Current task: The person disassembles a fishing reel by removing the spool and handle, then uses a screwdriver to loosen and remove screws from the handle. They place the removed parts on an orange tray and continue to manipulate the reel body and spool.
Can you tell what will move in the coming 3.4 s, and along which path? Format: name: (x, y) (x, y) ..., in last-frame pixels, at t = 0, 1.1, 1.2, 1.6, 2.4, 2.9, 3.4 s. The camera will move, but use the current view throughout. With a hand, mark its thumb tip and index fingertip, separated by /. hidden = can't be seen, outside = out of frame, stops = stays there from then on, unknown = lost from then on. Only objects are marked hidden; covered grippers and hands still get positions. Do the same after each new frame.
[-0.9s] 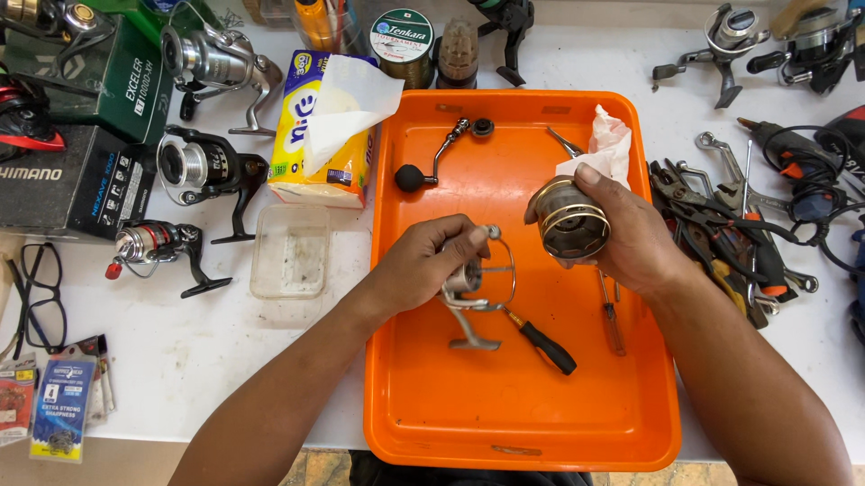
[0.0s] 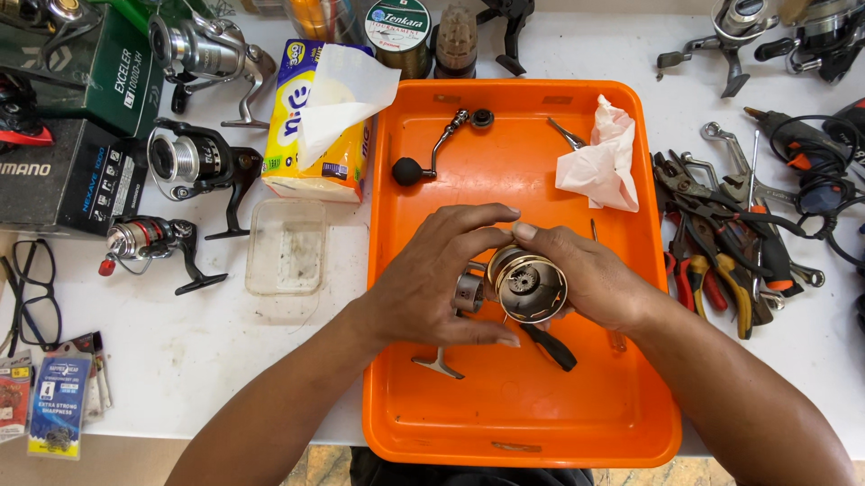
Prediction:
metal reel spool with gold rim: (528, 285) (495, 266) (495, 267) (495, 265) (500, 262) (469, 251) (438, 211)
small toothed metal washer: hidden hidden hidden hidden hidden (508, 269) (570, 170)
left hand: (523, 347)/(518, 234) (510, 291)/(495, 237) (509, 291)/(493, 237) (508, 291)/(492, 232) (513, 289)/(501, 236) (473, 286)/(477, 220) (450, 240)/(438, 180)
right hand: (515, 224)/(511, 295) (506, 270)/(496, 253) (504, 267)/(500, 250) (518, 263)/(505, 256) (507, 270)/(516, 273) (520, 271)/(526, 280) (591, 162)/(596, 176)

